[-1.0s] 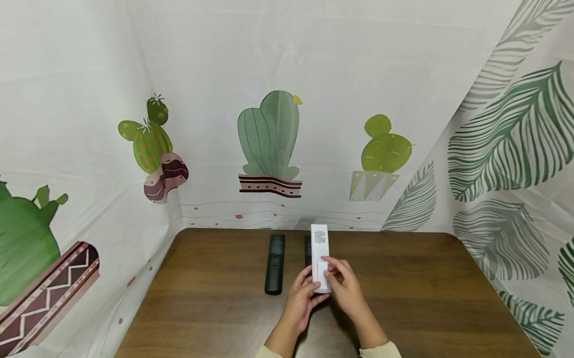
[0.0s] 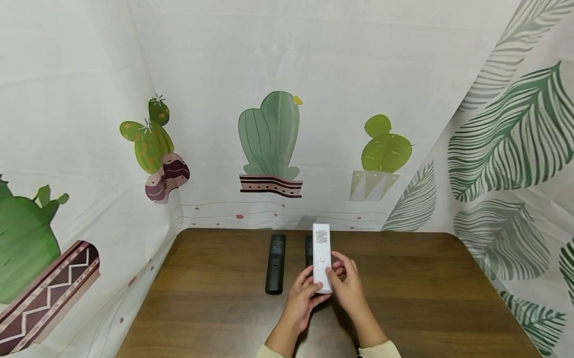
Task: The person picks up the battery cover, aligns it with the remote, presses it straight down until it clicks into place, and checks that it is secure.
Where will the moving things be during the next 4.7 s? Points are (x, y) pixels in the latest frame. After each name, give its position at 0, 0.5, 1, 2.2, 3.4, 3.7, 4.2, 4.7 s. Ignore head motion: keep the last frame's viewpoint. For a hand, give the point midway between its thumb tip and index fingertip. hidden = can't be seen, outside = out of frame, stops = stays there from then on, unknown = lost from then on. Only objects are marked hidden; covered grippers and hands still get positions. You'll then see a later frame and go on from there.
white remote control: (322, 259) (324, 260) (323, 261) (323, 262) (329, 261) (332, 260) (337, 260) (341, 261)
left hand: (321, 276) (322, 277) (322, 278) (322, 280) (327, 279) (329, 281) (333, 283) (337, 288)
right hand: (332, 262) (330, 260) (329, 259) (328, 261) (337, 261) (340, 260) (346, 260) (350, 261)

